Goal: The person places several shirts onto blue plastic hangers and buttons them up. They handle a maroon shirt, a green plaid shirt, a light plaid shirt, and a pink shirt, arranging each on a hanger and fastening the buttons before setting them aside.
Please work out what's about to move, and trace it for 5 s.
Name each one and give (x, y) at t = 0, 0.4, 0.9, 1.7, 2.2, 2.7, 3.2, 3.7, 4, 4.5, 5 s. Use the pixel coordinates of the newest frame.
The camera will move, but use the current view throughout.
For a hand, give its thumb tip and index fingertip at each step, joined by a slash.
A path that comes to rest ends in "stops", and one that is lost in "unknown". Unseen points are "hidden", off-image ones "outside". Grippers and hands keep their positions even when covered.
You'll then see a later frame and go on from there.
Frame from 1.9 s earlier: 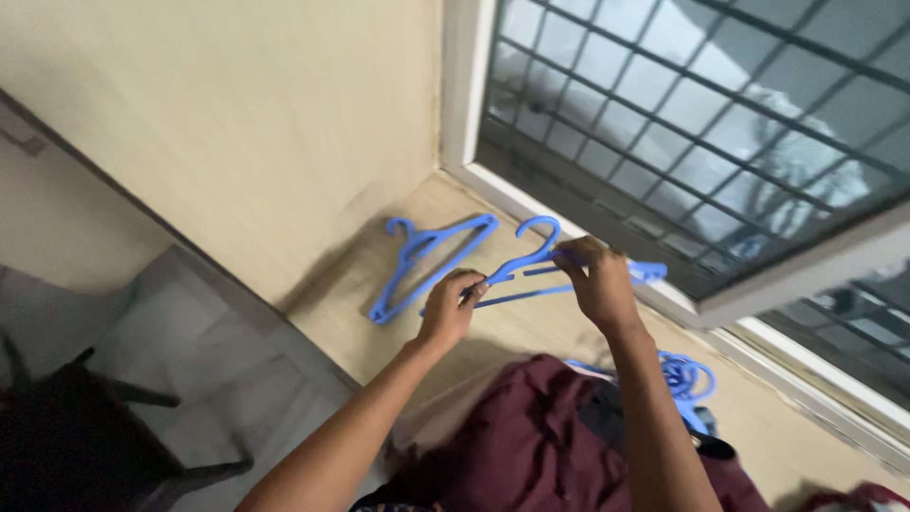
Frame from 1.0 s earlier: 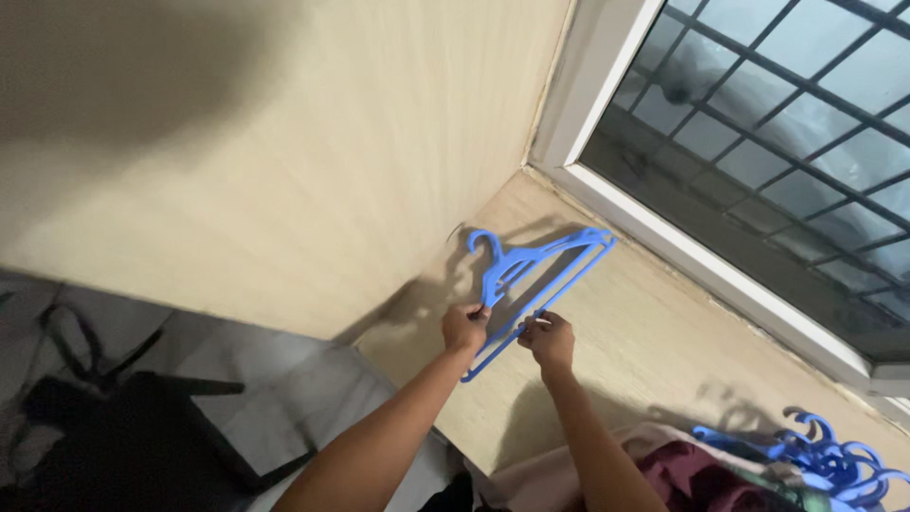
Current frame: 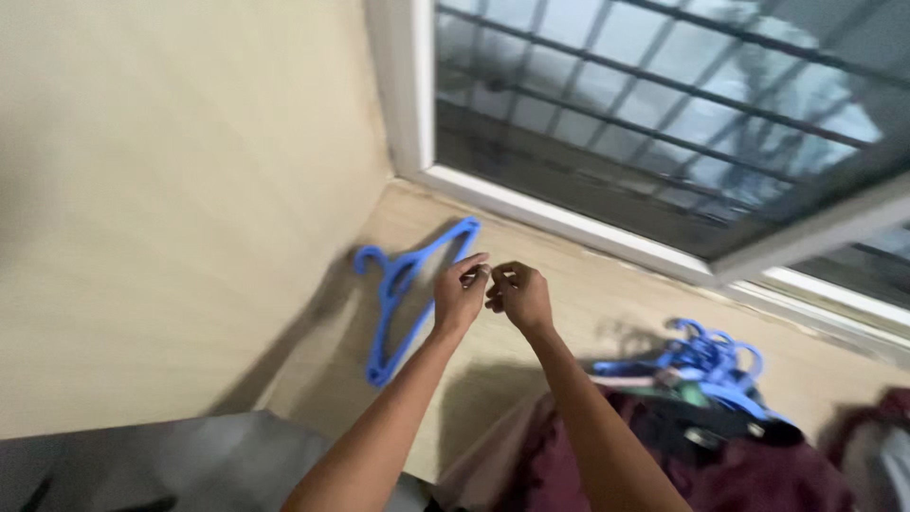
maroon shirt: (668, 462) (668, 462) outside outside outside outside outside outside outside outside outside
left hand: (485, 267)/(483, 255) (667, 341)/(663, 326) (674, 442)/(690, 423) (701, 494)/(649, 482) outside/(663, 505) outside outside outside outside outside outside
right hand: (497, 271)/(494, 273) (671, 338)/(659, 325) (841, 499)/(842, 473) outside outside outside outside outside outside unknown

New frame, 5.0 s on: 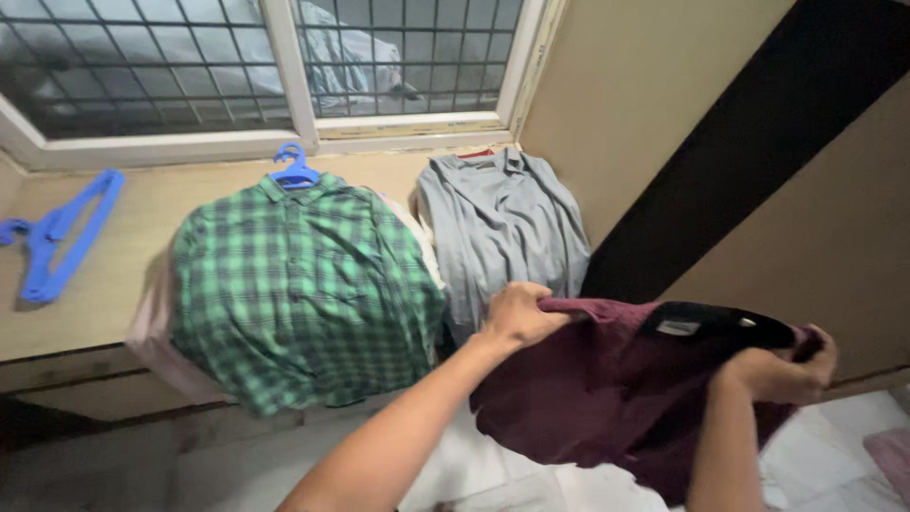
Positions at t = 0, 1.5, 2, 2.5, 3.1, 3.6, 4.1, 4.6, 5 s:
maroon shirt: (633, 391) (538, 196) (518, 204) (505, 213) (503, 215) (492, 197) (470, 197) stops
left hand: (579, 316)/(548, 311) (479, 89)/(468, 84) (448, 112)/(443, 112) (454, 161)/(451, 153) (459, 187)/(452, 183) (404, 150)/(403, 151) (314, 183)/(312, 182) (247, 217)/(244, 213) (236, 201)/(234, 196)
right hand: (797, 343)/(802, 330) (635, 112)/(631, 103) (562, 120)/(563, 114) (473, 168)/(469, 166) (492, 144)/(490, 138) (448, 132)/(446, 123) (360, 138)/(358, 137) (297, 194)/(296, 189) (287, 195)/(286, 187)

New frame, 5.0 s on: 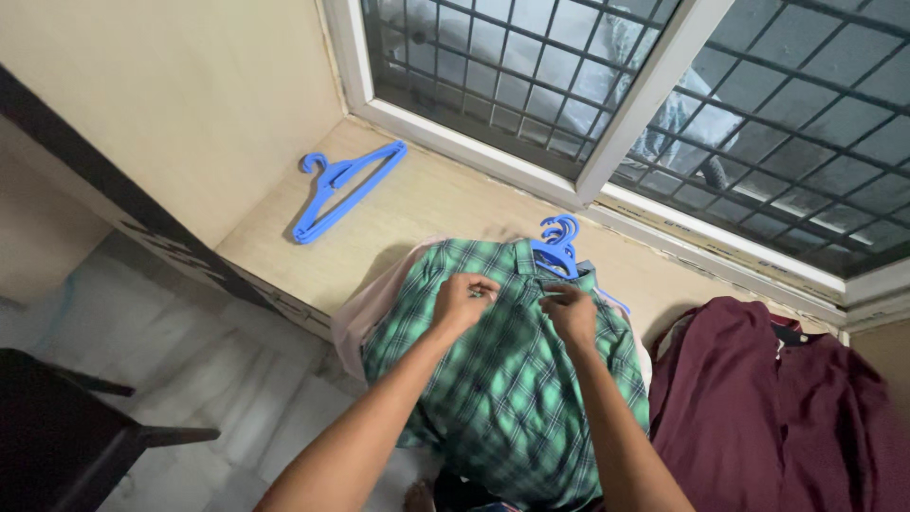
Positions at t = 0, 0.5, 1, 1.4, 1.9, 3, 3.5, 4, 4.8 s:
left hand: (495, 294)/(497, 286) (526, 283)/(534, 261) (524, 281)/(547, 269) (522, 275)/(528, 276) (510, 278)/(520, 269) (486, 311)/(494, 307) (481, 298)/(487, 296) (500, 297)/(504, 286) (509, 296)/(510, 295)
right hand: (543, 300)/(546, 287) (531, 286)/(541, 268) (533, 274)/(541, 275) (540, 265)/(545, 272) (529, 270)/(551, 266) (508, 315)/(514, 299) (501, 294)/(519, 297) (508, 297)/(514, 302) (522, 310)/(514, 314)

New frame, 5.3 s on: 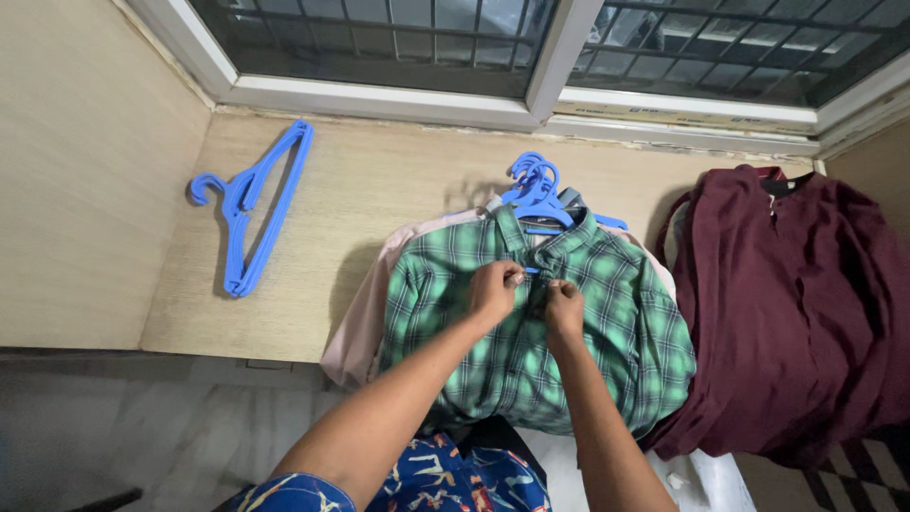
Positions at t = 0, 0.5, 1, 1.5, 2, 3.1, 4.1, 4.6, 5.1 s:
blue plastic hanger: (540, 209) (540, 209) (540, 209) (540, 209) (540, 209) (529, 200) (534, 216) (546, 220) (554, 223)
green plaid shirt: (529, 327) (528, 321) (527, 321) (529, 320) (530, 322) (529, 305) (522, 307) (511, 312) (512, 324)
left hand: (520, 277)/(521, 270) (505, 302)/(511, 304) (518, 321)/(519, 312) (508, 318)/(514, 315) (486, 315)/(493, 310) (516, 239)/(507, 202) (465, 221)/(464, 208) (448, 222)/(459, 213) (450, 233)/(458, 221)
right hand: (554, 279)/(546, 285) (515, 309)/(530, 315) (530, 323)/(551, 316) (531, 323)/(551, 324) (551, 330)/(543, 324) (529, 218)/(550, 180) (553, 198)/(552, 186) (570, 205)/(568, 189) (577, 210)/(577, 201)

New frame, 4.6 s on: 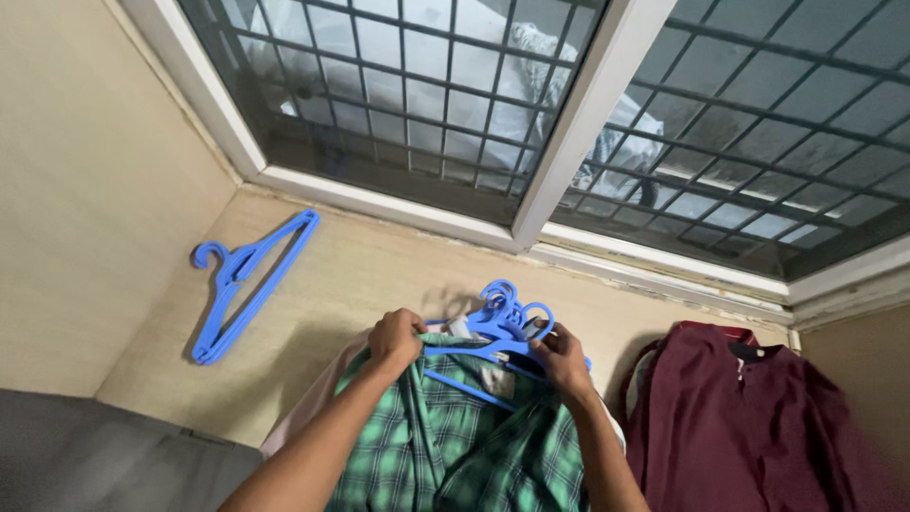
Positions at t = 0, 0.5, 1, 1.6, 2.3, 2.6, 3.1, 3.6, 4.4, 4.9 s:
blue plastic hanger: (512, 351) (516, 357) (521, 330) (466, 272) (291, 244) (251, 260) (218, 263) (221, 254) (216, 265) (230, 276)
green plaid shirt: (462, 441) (462, 456) (460, 449) (450, 409) stops
left hand: (411, 338)/(423, 331) (411, 350)/(422, 339) (428, 347)/(431, 325) (340, 275)/(346, 277) (183, 320)/(190, 317) (151, 341)/(164, 338) (142, 349)/(147, 350) (174, 335)/(166, 336) (175, 336)/(170, 320) (232, 260)/(233, 248)
right hand: (533, 343)/(534, 326) (536, 351)/(538, 342) (543, 326)/(549, 318) (479, 263)/(482, 248) (371, 250)/(387, 237) (300, 267)/(335, 248) (244, 284)/(270, 261) (244, 255)/(266, 235) (224, 308)/(245, 293) (246, 259)/(258, 247)

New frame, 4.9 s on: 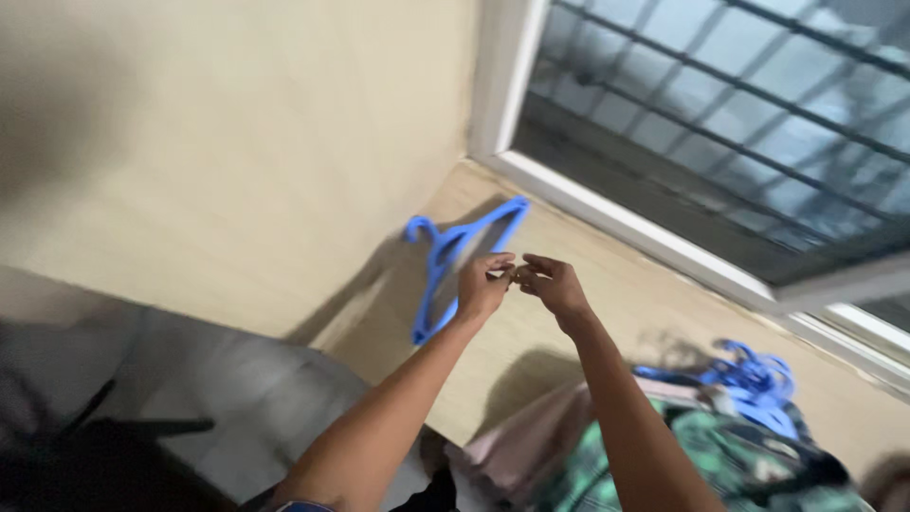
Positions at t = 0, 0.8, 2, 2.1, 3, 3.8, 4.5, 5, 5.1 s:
green plaid shirt: (697, 466) (697, 466) outside outside outside hidden hidden outside outside
left hand: (514, 271)/(514, 256) (789, 457)/(786, 429) (653, 494)/(657, 475) (653, 502)/(661, 480) outside outside outside outside outside
right hand: (524, 273)/(527, 258) (812, 496)/(815, 465) outside outside outside unknown

